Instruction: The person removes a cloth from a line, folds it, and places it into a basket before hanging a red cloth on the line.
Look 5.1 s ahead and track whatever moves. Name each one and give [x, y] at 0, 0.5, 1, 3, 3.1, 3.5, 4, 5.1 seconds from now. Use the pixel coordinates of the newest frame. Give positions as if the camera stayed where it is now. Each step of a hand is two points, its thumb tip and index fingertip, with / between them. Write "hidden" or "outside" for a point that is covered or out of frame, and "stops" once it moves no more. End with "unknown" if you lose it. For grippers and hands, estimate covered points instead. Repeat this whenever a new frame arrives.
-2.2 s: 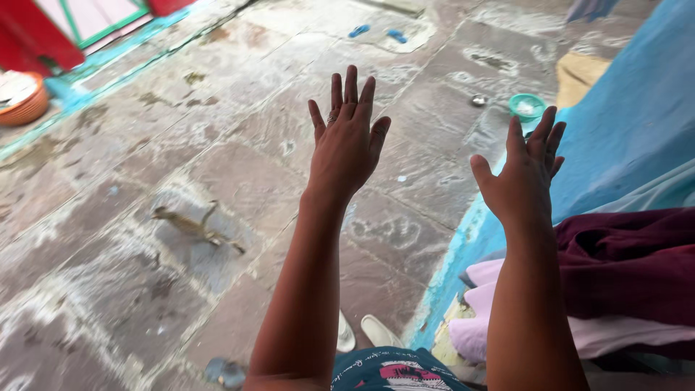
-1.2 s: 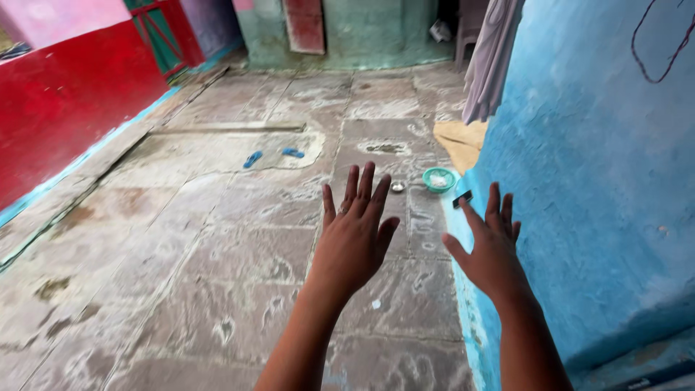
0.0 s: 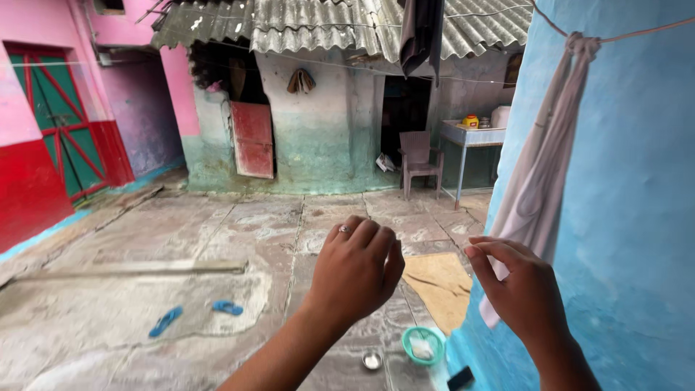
dark grey-purple cloth: [421, 33] [421, 33] [443, 31] outside [527, 8] [507, 20] [494, 29] hidden
left hand: [396, 251]/[388, 247] [370, 117]/[372, 81] outside outside [496, 9]/outside [467, 48]/[471, 21] [466, 62]/[471, 43] [459, 142]/[472, 135]
right hand: [472, 253]/[476, 248] [400, 86]/[402, 60] outside unknown

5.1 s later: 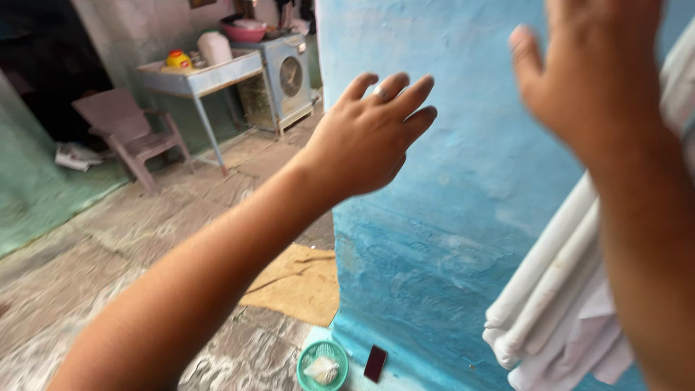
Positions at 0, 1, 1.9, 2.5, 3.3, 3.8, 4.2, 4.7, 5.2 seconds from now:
green plastic basket: [323, 367] [323, 367] [323, 367] [323, 367] [330, 370] [325, 361] [297, 342] [303, 348] [302, 319]
small steel bowl: hidden outside outside outside outside outside outside outside [332, 368]
left hand: [403, 132]/[429, 107] [151, 302]/[143, 268] [121, 248]/[129, 231] [242, 225]/[252, 219] [304, 336]/[307, 343] [297, 338]/[295, 338] [267, 344]/[267, 336] [274, 349]/[274, 341] [275, 323]/[274, 315]

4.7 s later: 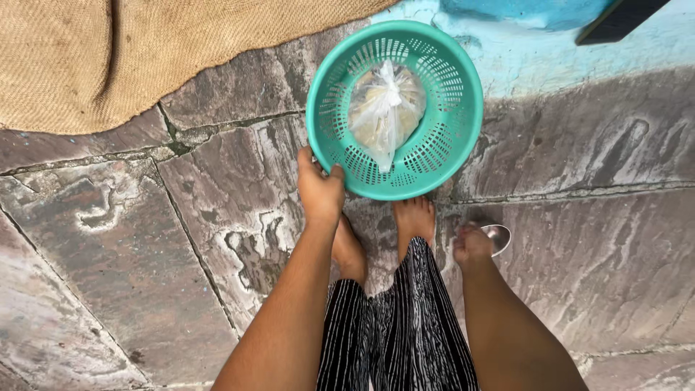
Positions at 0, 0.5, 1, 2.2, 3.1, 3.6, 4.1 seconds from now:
green plastic basket: [394, 111] [374, 73] outside hidden hidden hidden hidden
small steel bowl: [493, 239] [587, 159] hidden hidden hidden hidden hidden
left hand: [337, 163]/[316, 144] [312, 155]/[283, 134] [28, 164]/outside unknown
right hand: [471, 222]/[468, 218] [622, 197]/[615, 197] outside unknown

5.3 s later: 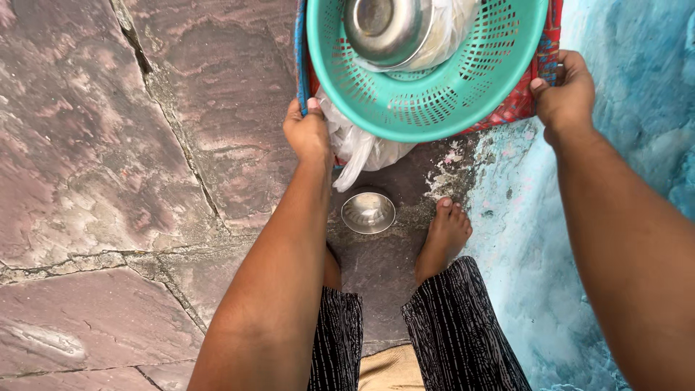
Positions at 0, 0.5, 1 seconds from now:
green plastic basket: [426, 43] [302, 50] [213, 104]
small steel bowl: [384, 24] [264, 32] [171, 97]
red woven winnowing tray: [510, 100] [439, 98] [369, 105]
left hand: [316, 96]/[317, 94] [218, 136]/[211, 127] [181, 188]/[172, 181]
right hand: [535, 78]/[544, 56] [493, 115]/[515, 92] [388, 215]/[387, 211]

